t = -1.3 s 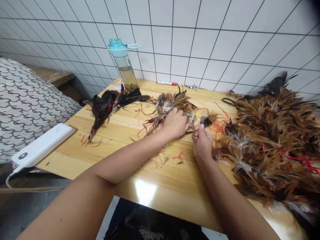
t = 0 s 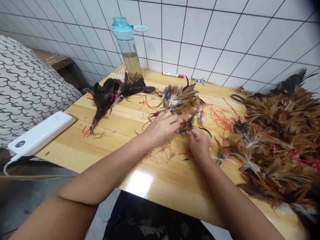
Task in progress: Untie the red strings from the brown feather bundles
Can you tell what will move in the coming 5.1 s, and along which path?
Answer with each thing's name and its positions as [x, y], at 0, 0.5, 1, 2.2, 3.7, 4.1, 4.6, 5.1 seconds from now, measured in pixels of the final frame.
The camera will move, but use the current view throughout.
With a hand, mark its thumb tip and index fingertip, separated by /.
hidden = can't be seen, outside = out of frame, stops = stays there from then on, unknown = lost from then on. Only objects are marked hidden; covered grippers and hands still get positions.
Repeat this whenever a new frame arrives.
small bunch of brown feathers: [190, 123] [196, 119] [198, 119] [189, 123] [183, 126] [198, 119] [224, 115] [213, 115]
left hand: [177, 127]/[176, 130] [175, 119]/[178, 117] [190, 135]/[187, 137] [188, 125]/[184, 128] [187, 134]/[181, 136] [190, 119]/[190, 121] [202, 116]/[201, 118] [194, 118]/[187, 118]
right hand: [186, 131]/[187, 138] [190, 125]/[189, 130] [192, 125]/[191, 131] [184, 130]/[183, 136] [178, 136]/[179, 141] [193, 126]/[190, 133] [220, 120]/[211, 126] [205, 122]/[199, 127]

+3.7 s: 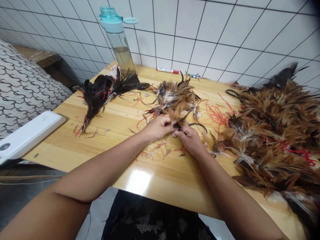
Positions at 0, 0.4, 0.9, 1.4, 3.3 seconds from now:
small bunch of brown feathers: [178, 122] [193, 114] [219, 110] [208, 110] [224, 111]
left hand: [182, 129]/[177, 132] [185, 115]/[185, 116] [198, 111]/[196, 113] [189, 113]/[182, 114] [194, 121]/[193, 121]
right hand: [174, 132]/[174, 137] [188, 121]/[185, 129] [215, 114]/[206, 121] [201, 117]/[194, 122] [217, 114]/[208, 122]

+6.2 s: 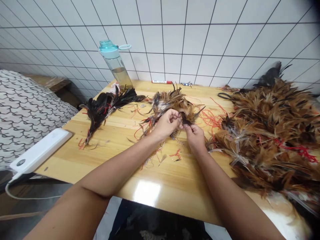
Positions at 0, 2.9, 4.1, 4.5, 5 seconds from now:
small bunch of brown feathers: [189, 117] [201, 114] [188, 118] [186, 119] [190, 120]
left hand: [181, 121]/[179, 117] [184, 120]/[179, 121] [182, 123]/[181, 121] stops
right hand: [184, 124]/[181, 128] [193, 119]/[191, 126] [182, 125]/[180, 128] [181, 127]/[180, 130] [183, 125]/[183, 129]

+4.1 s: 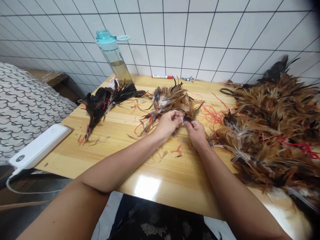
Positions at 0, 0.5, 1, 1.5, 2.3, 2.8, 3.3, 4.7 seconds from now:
small bunch of brown feathers: [190, 114] [188, 115] [191, 116] [190, 116] [189, 115] [183, 119] [183, 123] [180, 118]
left hand: [184, 118]/[183, 117] [183, 121]/[182, 118] [185, 121]/[184, 119] [178, 132]/[180, 134] [178, 124]/[177, 121] [177, 126]/[175, 126] [178, 128]/[174, 126] [175, 124]/[176, 126]

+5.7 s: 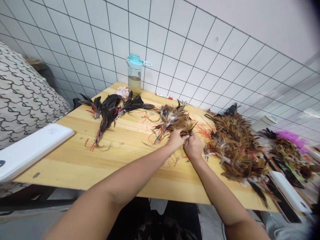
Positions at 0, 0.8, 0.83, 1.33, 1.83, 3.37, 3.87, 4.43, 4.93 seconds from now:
small bunch of brown feathers: [187, 131] [183, 127] [183, 127] [182, 127] [197, 125] [192, 128] [190, 129] [187, 130] [185, 131]
left hand: [188, 136]/[188, 133] [185, 131]/[186, 129] [186, 131]/[186, 129] [186, 130]/[184, 129] [184, 130]/[186, 126] [185, 130]/[181, 131] [180, 128]/[179, 128] [186, 131]/[182, 131] [185, 131]/[183, 131]
right hand: [188, 137]/[188, 139] [184, 134]/[182, 134] [184, 135]/[182, 135] [182, 133]/[179, 135] [192, 131]/[193, 137] [192, 134]/[188, 138] unknown

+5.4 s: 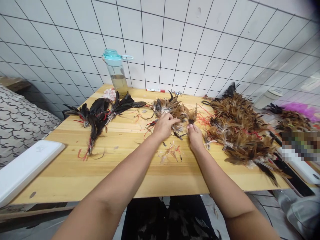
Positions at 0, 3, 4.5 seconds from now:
small bunch of brown feathers: [191, 117] [177, 123] [182, 121]
right hand: [189, 123]/[187, 129] [177, 134]/[178, 136] [182, 126]/[180, 133]

